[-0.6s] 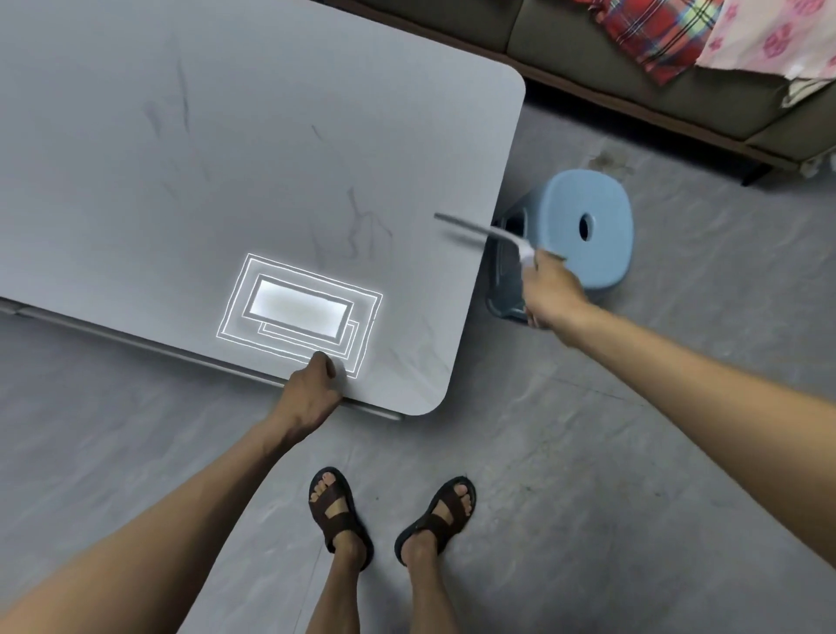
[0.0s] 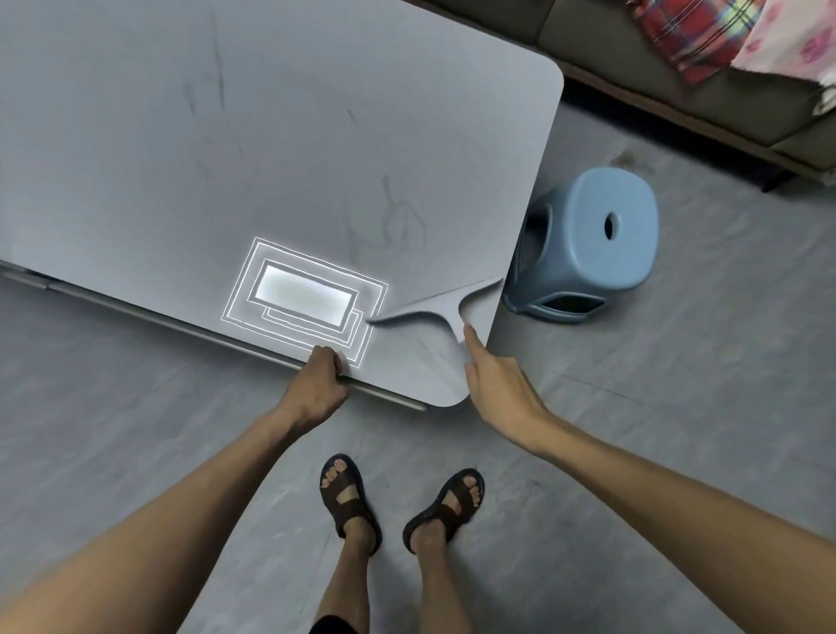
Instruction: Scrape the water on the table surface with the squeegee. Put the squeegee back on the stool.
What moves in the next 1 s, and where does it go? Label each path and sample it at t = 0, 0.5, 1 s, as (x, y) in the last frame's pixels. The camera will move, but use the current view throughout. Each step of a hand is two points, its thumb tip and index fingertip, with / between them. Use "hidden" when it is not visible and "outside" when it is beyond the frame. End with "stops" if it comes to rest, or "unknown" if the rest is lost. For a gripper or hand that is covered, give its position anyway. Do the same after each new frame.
white squeegee: (447, 309) (558, 363) (635, 270)
left hand: (339, 389)/(337, 374) (378, 376)/(375, 364) (622, 315)/(598, 314)
right hand: (473, 364)/(468, 319) (595, 390)/(581, 364) (638, 297)/(630, 303)

